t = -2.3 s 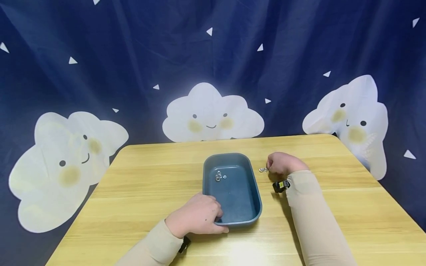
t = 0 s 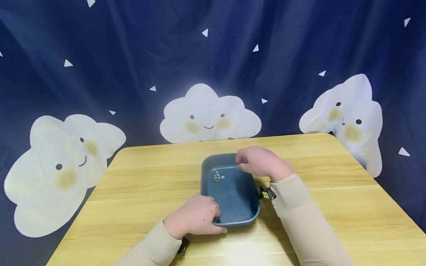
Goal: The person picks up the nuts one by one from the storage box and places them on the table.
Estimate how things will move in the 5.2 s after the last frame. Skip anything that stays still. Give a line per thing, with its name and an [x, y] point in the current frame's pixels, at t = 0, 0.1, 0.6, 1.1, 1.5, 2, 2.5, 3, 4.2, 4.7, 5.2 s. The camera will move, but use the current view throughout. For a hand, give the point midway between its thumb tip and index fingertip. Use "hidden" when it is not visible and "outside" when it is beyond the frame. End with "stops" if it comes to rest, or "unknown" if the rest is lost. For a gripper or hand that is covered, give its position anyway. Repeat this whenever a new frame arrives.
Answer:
small silver nut: [222, 177] [222, 177] [222, 177] [222, 178] [222, 178] [222, 179] [223, 181] [225, 183] [231, 174] [240, 169] [250, 165]
right hand: [238, 166] [234, 168] [217, 179] [218, 179] [219, 183] [222, 185] [227, 186] [229, 186] [235, 176] [243, 173] [254, 168]

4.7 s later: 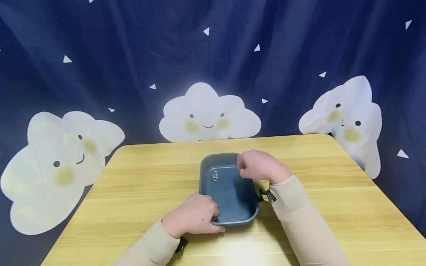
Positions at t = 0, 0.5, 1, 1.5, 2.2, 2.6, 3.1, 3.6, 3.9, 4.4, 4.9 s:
small silver nut: [240, 169] [250, 165] [259, 165] [265, 166] [267, 169] stops
right hand: [243, 172] [254, 168] [262, 167] [269, 167] [271, 169] [270, 169] [266, 167] [260, 163] [254, 165] [237, 169] [219, 174]

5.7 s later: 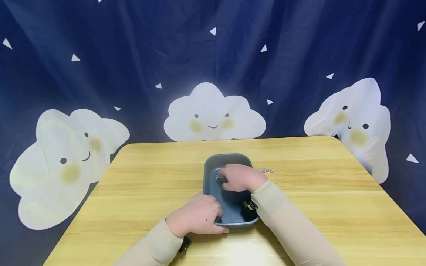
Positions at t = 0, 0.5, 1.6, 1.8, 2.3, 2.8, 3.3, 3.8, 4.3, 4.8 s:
large silver nut: [218, 180] [220, 181] [226, 186] [227, 187] [228, 186] [236, 177] [253, 168] [259, 169] [262, 174] [263, 175]
right hand: [220, 183] [220, 186] [229, 192] [232, 192] [232, 191] [240, 180] [257, 170] [262, 171] [265, 175] [265, 175]

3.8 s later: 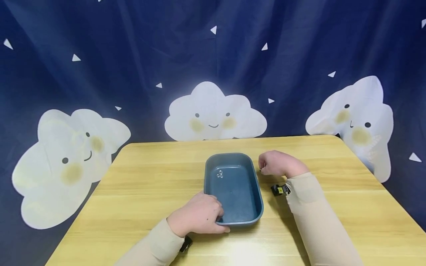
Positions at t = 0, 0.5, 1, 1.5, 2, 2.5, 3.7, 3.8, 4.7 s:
right hand: [263, 171] [266, 174] [266, 175] [264, 169] [257, 167] [245, 172] [222, 181] [222, 181] [229, 187]

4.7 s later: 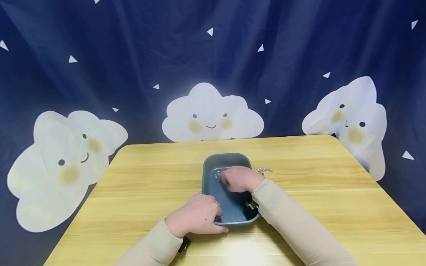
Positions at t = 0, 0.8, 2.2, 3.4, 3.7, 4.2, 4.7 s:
small silver nut: [224, 182] [227, 186] [224, 218] [225, 214] [225, 201] [224, 187] [235, 174]
right hand: [227, 187] [230, 189] [222, 211] [230, 214] [230, 202] [226, 189] [235, 174]

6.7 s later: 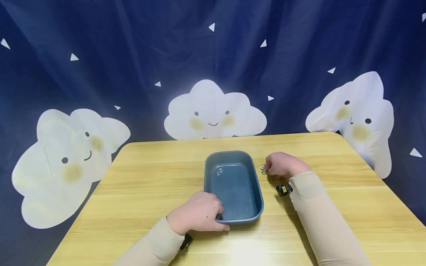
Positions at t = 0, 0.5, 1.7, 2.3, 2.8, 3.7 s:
right hand: [271, 172] [270, 172] [260, 165] [240, 170] [224, 171] [219, 176]

